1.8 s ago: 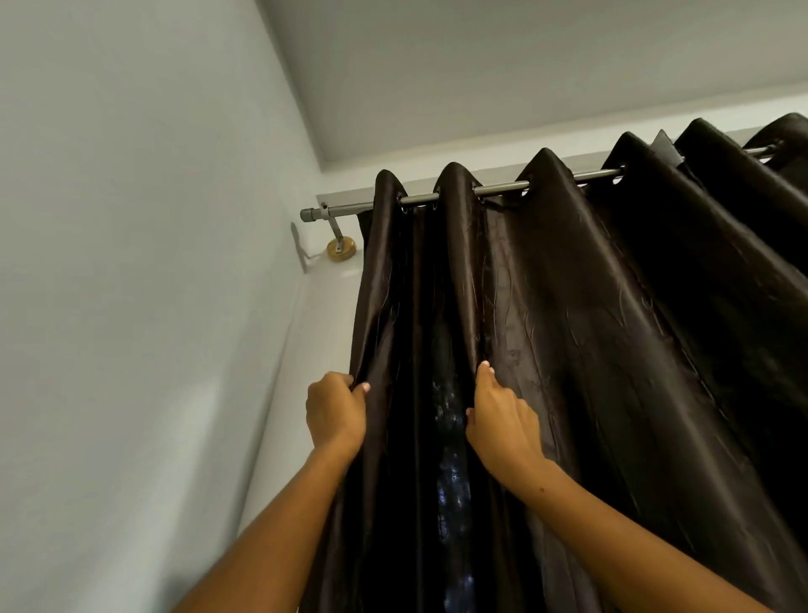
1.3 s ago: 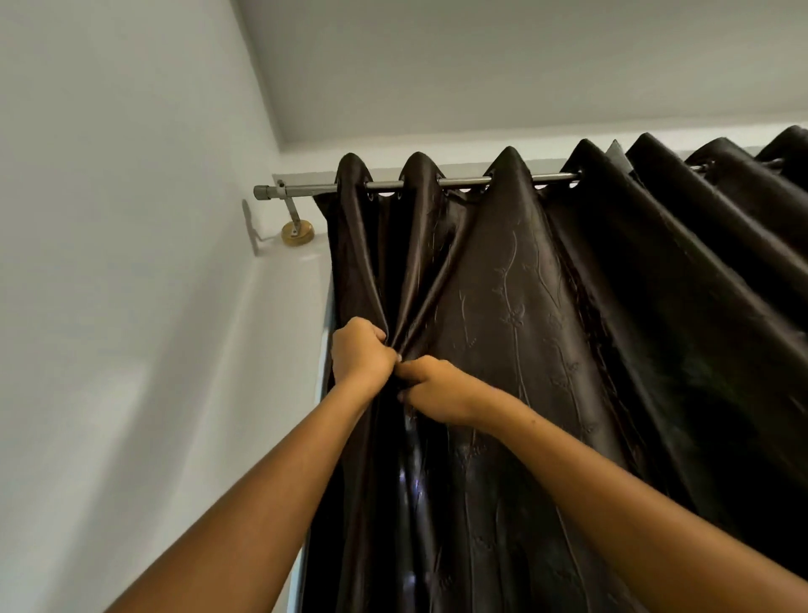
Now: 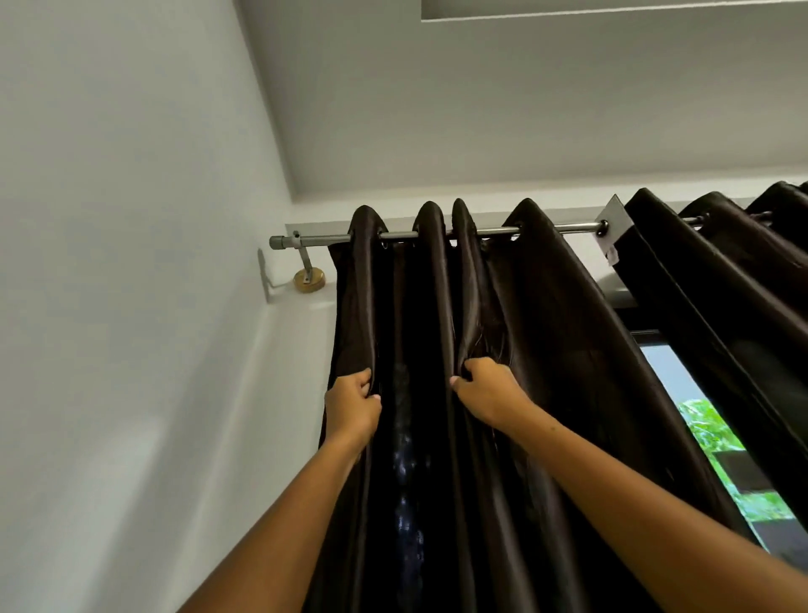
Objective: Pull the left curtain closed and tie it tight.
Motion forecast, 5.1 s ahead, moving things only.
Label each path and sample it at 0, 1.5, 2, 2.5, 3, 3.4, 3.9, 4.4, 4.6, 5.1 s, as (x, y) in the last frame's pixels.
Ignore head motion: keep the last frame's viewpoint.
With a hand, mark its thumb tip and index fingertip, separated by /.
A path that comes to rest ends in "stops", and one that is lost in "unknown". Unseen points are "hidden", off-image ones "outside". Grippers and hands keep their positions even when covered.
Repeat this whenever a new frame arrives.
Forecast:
dark brown curtain: (480, 417) (461, 414) (495, 420) (484, 503) outside outside outside outside outside outside
left hand: (378, 399)/(367, 369) (431, 390)/(442, 368) (462, 418)/(442, 386) outside outside unknown
right hand: (453, 376)/(459, 376) (456, 366)/(433, 351) (515, 390)/(527, 355) (491, 593)/(514, 511) outside outside outside outside unknown

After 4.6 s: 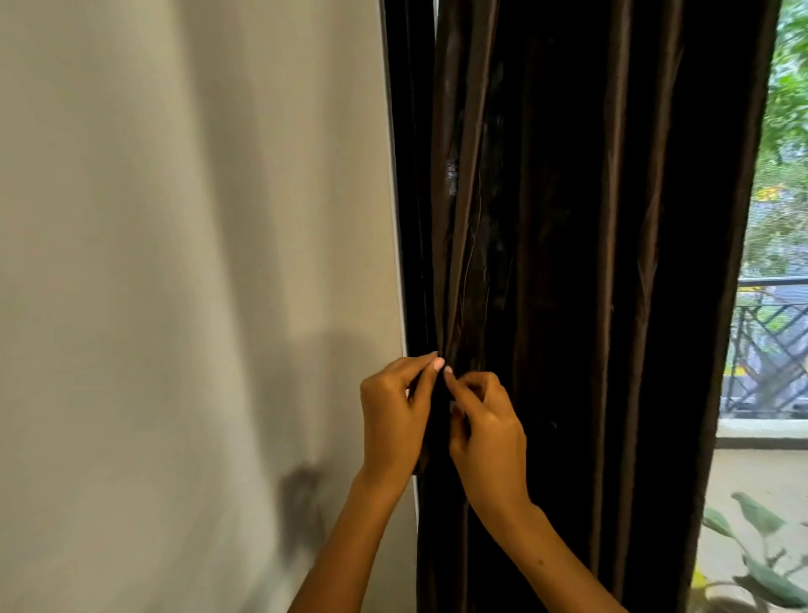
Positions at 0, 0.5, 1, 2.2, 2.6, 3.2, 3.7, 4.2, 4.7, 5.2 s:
dark brown curtain: (574, 303) (566, 301) (569, 306) (564, 303) (567, 304) (571, 312) (564, 303) (576, 298) (575, 275) (568, 286)
dark brown fabric tie strap: (461, 423) (398, 461) (398, 461) (398, 461) (398, 461) (398, 461) hidden hidden hidden hidden
left hand: (439, 360)/(440, 348) (412, 356)/(410, 349) (431, 365)/(432, 356) (439, 361)/(436, 354) (451, 368)/(449, 360) (446, 366)/(444, 361) (460, 372)/(459, 366) (469, 372)/(465, 367) (471, 379)/(474, 372) (453, 367)/(450, 363)
right hand: (454, 409)/(447, 363) (440, 364)/(504, 327) (451, 397)/(440, 348) (466, 370)/(500, 325) (498, 413)/(506, 343) (486, 364)/(530, 322) (486, 396)/(505, 338) (511, 369)/(581, 329) (491, 410)/(494, 350) (514, 359)/(584, 330)

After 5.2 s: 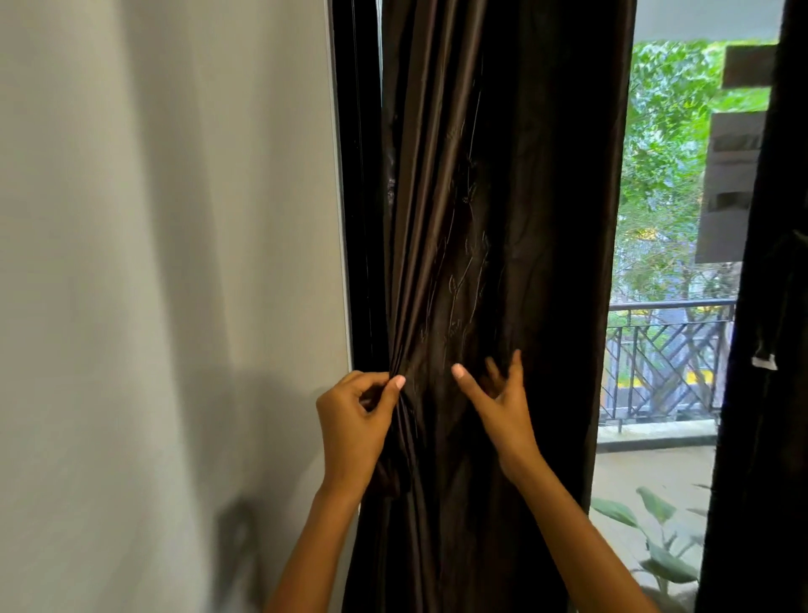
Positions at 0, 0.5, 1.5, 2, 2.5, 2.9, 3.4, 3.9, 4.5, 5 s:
dark brown curtain: (499, 303) (504, 312) (494, 331) (497, 328) (486, 315) (487, 308) (470, 319) (485, 326) (464, 317) (473, 313)
left hand: (400, 378)/(398, 375) (415, 380)/(415, 379) (434, 380)/(429, 383) (437, 378)/(429, 373) (432, 380)/(427, 378) (445, 384)/(433, 379) (436, 382)/(433, 375) (451, 387)/(445, 381) (438, 379)/(433, 371) (451, 382)/(442, 376)
right hand: (454, 369)/(512, 342) (441, 399)/(442, 361) (482, 409)/(478, 360) (457, 428)/(436, 390) (471, 396)/(482, 353) (440, 435)/(432, 383) (474, 375)/(500, 341) (462, 409)/(485, 356) (468, 375)/(499, 339) (495, 405)/(501, 372)

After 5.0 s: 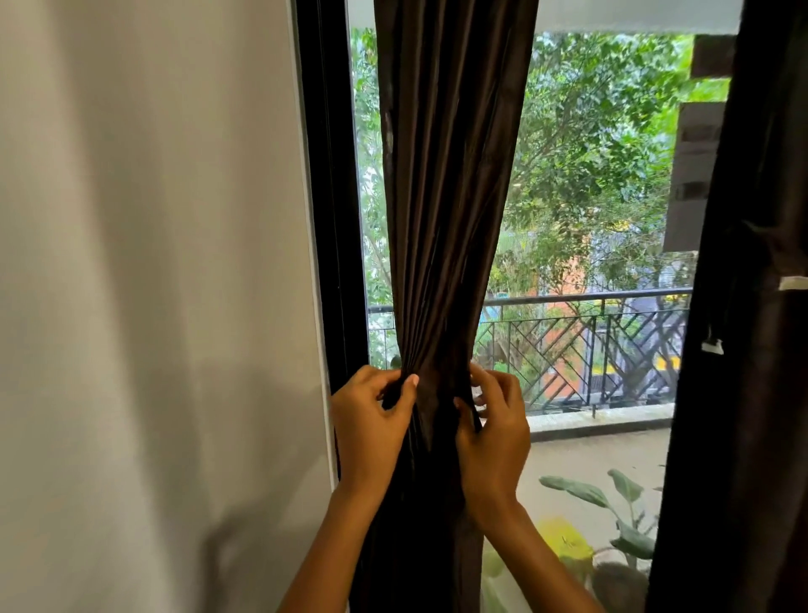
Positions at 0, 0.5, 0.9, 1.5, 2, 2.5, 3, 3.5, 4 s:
dark brown curtain: (438, 303) (434, 305) (427, 300) (424, 297) (421, 273) (423, 283) (422, 293) (439, 259) (434, 272)
right hand: (462, 397)/(467, 363) (447, 390)/(455, 387) (440, 433)/(427, 371) (434, 378)/(428, 359) (432, 387)/(441, 349) (430, 417)/(427, 371) (438, 403)/(423, 380) (442, 392)/(440, 368) (455, 406)/(434, 383)

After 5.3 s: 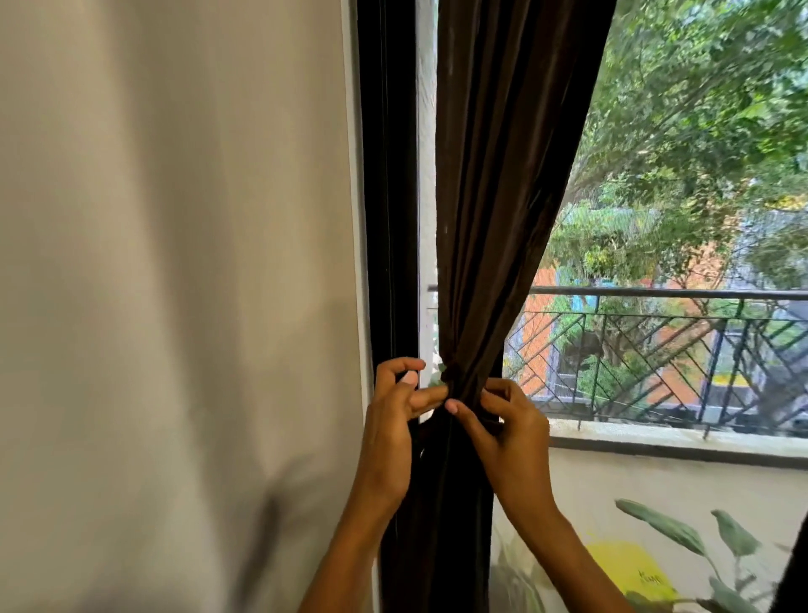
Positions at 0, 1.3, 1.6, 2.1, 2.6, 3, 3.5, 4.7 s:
dark brown curtain: (480, 303) (495, 289) (507, 285) (490, 281) (462, 279) (454, 288) (455, 300) (471, 292)
dark brown fabric tie strap: (439, 398) (440, 393) (442, 382) (452, 388) (442, 398) (487, 418) (439, 412) (458, 380)
left hand: (415, 368)/(431, 362) (444, 381)/(436, 354) (437, 388)/(438, 372) (486, 392)/(472, 364) (443, 388)/(445, 366) (437, 389)/(439, 366) (455, 416)/(444, 358) (456, 400)/(456, 385)
right hand: (450, 400)/(450, 390) (474, 402)/(472, 398) (486, 401)/(486, 393) (472, 424)/(470, 397) (474, 394)/(481, 372) (470, 401)/(471, 395) (460, 392)/(465, 393) (481, 371)/(478, 361)

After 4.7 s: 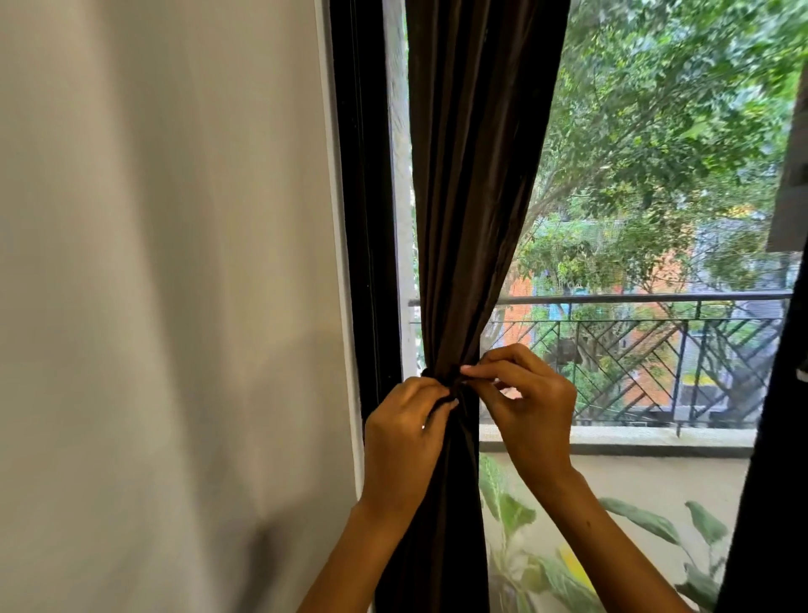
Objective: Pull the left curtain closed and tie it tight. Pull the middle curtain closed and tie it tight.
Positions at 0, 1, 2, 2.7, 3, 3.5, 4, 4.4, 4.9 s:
dark brown curtain: (457, 303) (481, 287) (475, 288) outside stops
dark brown curtain: (776, 480) (776, 480) (776, 480) (776, 480) (776, 480) outside outside outside outside
dark brown fabric tie strap: (451, 383) (458, 384) (467, 374) hidden hidden hidden hidden hidden hidden
left hand: (449, 401)/(448, 388) (443, 388)/(442, 371) (431, 377)/(432, 363) outside outside outside outside outside outside
right hand: (471, 374)/(467, 365) (478, 394)/(477, 392) (525, 394)/(523, 387) outside outside outside outside outside outside

